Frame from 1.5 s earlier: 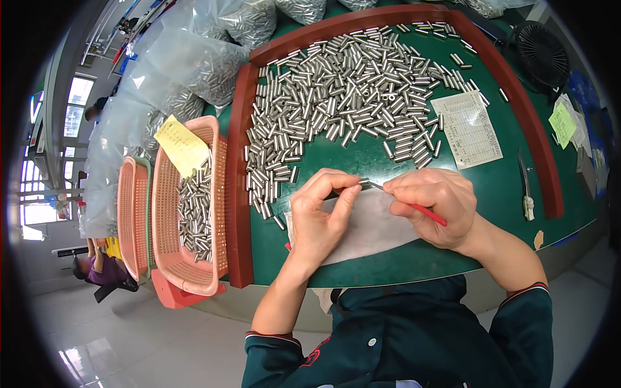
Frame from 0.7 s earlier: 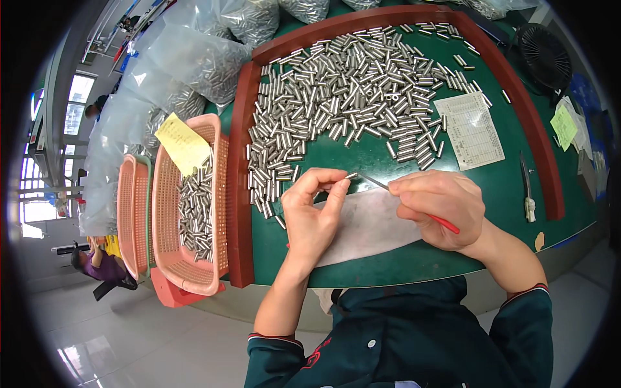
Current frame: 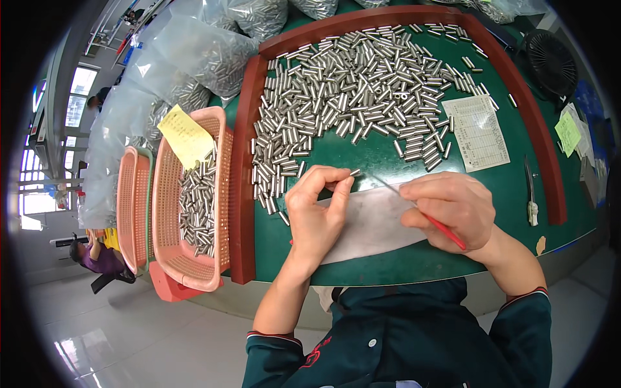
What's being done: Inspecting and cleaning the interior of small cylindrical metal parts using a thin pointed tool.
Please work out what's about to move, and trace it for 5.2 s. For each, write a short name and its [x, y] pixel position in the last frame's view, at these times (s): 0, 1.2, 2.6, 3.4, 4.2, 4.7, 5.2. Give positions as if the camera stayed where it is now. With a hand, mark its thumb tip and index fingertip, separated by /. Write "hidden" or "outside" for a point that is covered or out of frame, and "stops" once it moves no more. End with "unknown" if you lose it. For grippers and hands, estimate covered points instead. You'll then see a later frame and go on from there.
thin red-handled needle file: [419, 209] [424, 213] [400, 232] [403, 216] [428, 205] [418, 202] [419, 196]
small steel cylinder: [354, 174] [336, 164] [344, 170] [360, 180] [345, 173] [346, 178] [351, 180]
left hand: [347, 179]/[344, 175] [330, 171]/[328, 166] [343, 177]/[339, 173] [352, 182]/[350, 179] [339, 177]/[339, 162] [345, 184]/[345, 170] [347, 185]/[345, 171]
right hand: [394, 215]/[412, 202] [400, 210]/[411, 206] [391, 233]/[393, 229] [391, 220]/[394, 210] [409, 204]/[414, 195] [397, 205]/[407, 196] [400, 199]/[406, 193]

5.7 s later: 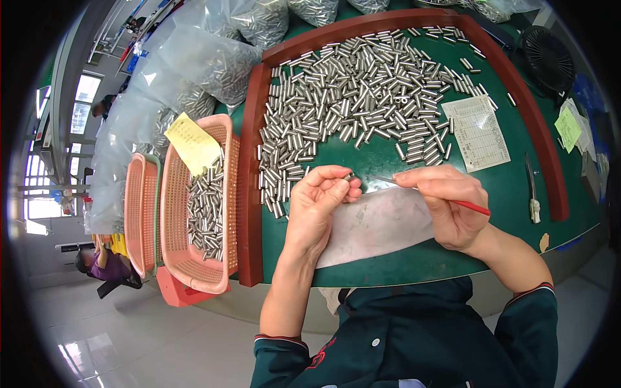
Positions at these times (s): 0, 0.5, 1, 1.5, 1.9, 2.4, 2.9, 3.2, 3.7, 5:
thin red-handled needle file: [432, 193] [420, 197] [415, 203] [421, 200] [414, 202] [427, 202] [413, 206] [433, 189] [407, 211] [427, 169]
small steel cylinder: [348, 178] [352, 181] [351, 181] [352, 180] [353, 180] [350, 178] [353, 181] [342, 181] [327, 221] [286, 307]
left hand: [345, 185]/[345, 171] [349, 188]/[345, 174] [346, 186]/[346, 176] [340, 180]/[350, 175] [342, 181]/[351, 177] [337, 178]/[350, 176] [343, 180]/[352, 177] [329, 178]/[338, 179] [335, 230]/[329, 222] [274, 308]/[283, 307]
right hand: [414, 191]/[419, 185] [406, 199]/[408, 192] [403, 200]/[403, 197] [404, 203]/[408, 198] [401, 205]/[405, 199] [408, 201]/[411, 199] [401, 212]/[403, 209] [419, 197]/[418, 195] [403, 212]/[396, 210] [433, 167]/[423, 158]

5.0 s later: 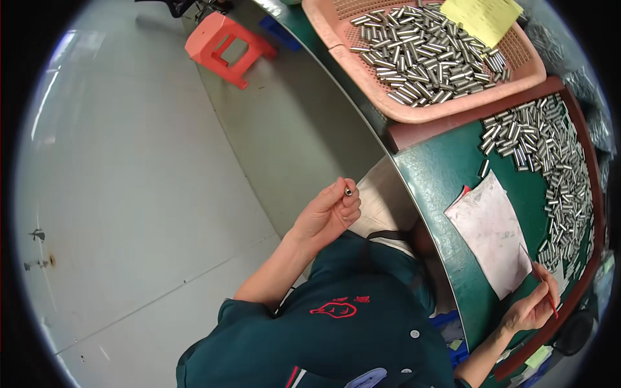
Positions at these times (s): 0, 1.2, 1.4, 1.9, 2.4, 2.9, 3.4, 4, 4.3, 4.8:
thin red-handled needle file: [540, 280] [531, 282] [526, 285] [525, 283] [525, 284] [525, 285] [525, 283] [526, 282] [540, 306] [536, 299]
small steel cylinder: [347, 191] [538, 216] [556, 194] [544, 193] hidden hidden hidden hidden hidden hidden
small steel cylinder: hidden hidden hidden hidden hidden hidden [539, 164] [539, 181] [536, 204] [528, 222]
left hand: [333, 176]/[346, 188] [544, 208]/[547, 212] [557, 204]/[561, 194] [544, 195]/[548, 192] [546, 69]/[552, 52] [513, 169]/[515, 162] [534, 157]/[537, 153] [536, 174]/[541, 172] [534, 200]/[537, 195] [525, 220]/[527, 215]
right hand: [544, 286]/[546, 275] [528, 275]/[531, 275] [522, 276]/[530, 279] [518, 273]/[531, 277] [517, 274]/[532, 276] [519, 274]/[531, 276] [516, 274]/[530, 278] [518, 272]/[531, 277] [534, 289]/[549, 299] unknown

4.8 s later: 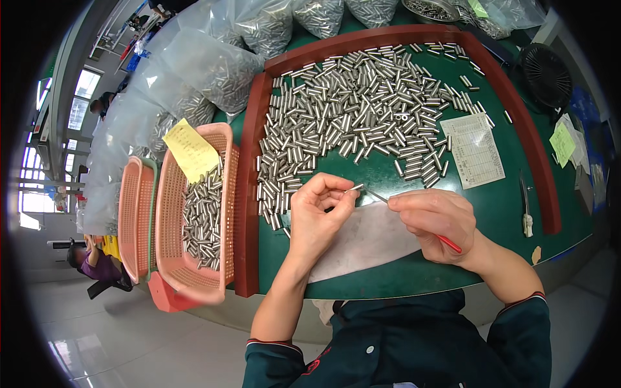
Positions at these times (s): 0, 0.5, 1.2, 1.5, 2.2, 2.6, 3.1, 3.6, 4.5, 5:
thin red-handled needle file: [421, 221] [413, 222] [411, 217] [404, 216] [414, 218] [406, 216] [396, 222] [404, 222] [404, 216] [397, 227]
small steel cylinder: [356, 188] [368, 195] [357, 190] [357, 188] [349, 185] [353, 189] [353, 187] [344, 182] [351, 188] [349, 191]
left hand: [351, 194]/[348, 189] [360, 199]/[359, 196] [351, 195]/[349, 191] [352, 195]/[351, 191] [337, 182]/[342, 184] [343, 185]/[346, 187] [353, 194]/[351, 186] [338, 187]/[337, 178] [345, 190]/[345, 184] [343, 191]/[342, 190]

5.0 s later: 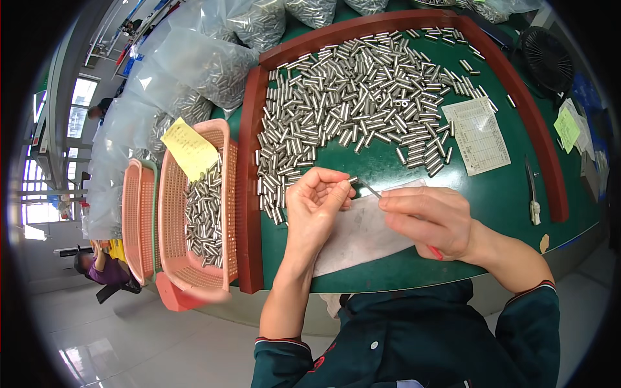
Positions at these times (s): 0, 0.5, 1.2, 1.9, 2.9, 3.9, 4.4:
thin red-handled needle file: [401, 217] [427, 186] [414, 180] [402, 210] [416, 188] [398, 215] [407, 196]
small steel cylinder: [351, 181] [338, 174] [344, 178] [337, 176] [344, 179] stops
left hand: [344, 182]/[344, 180] [329, 178]/[329, 171] [334, 179]/[336, 174] [330, 178]/[330, 174] [333, 179]/[337, 175] stops
right hand: [398, 222]/[390, 216] [411, 187]/[410, 180] [405, 182]/[400, 175] [403, 206]/[394, 204] [409, 183]/[403, 179] [399, 213]/[390, 213] [401, 200]/[397, 197]

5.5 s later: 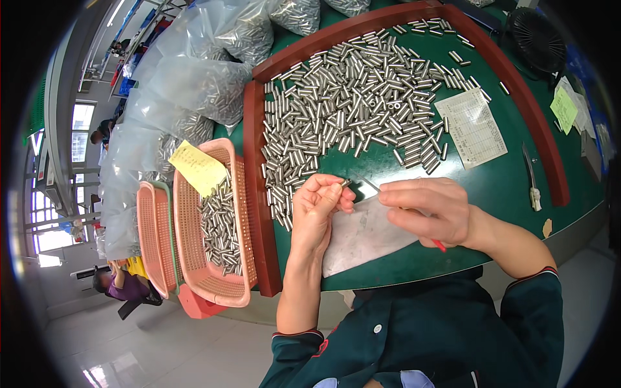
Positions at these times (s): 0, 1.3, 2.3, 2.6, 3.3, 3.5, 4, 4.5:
thin red-handled needle file: [405, 213] [402, 205] [417, 190] [413, 186] [420, 172] [416, 170] [425, 156] [415, 176]
right hand: [400, 206]/[391, 210] [391, 208]/[391, 203] [404, 198]/[409, 192] [404, 190]/[409, 186] [419, 168]/[417, 167] [416, 165]/[412, 164] [424, 156]/[422, 154] [409, 174]/[409, 175]

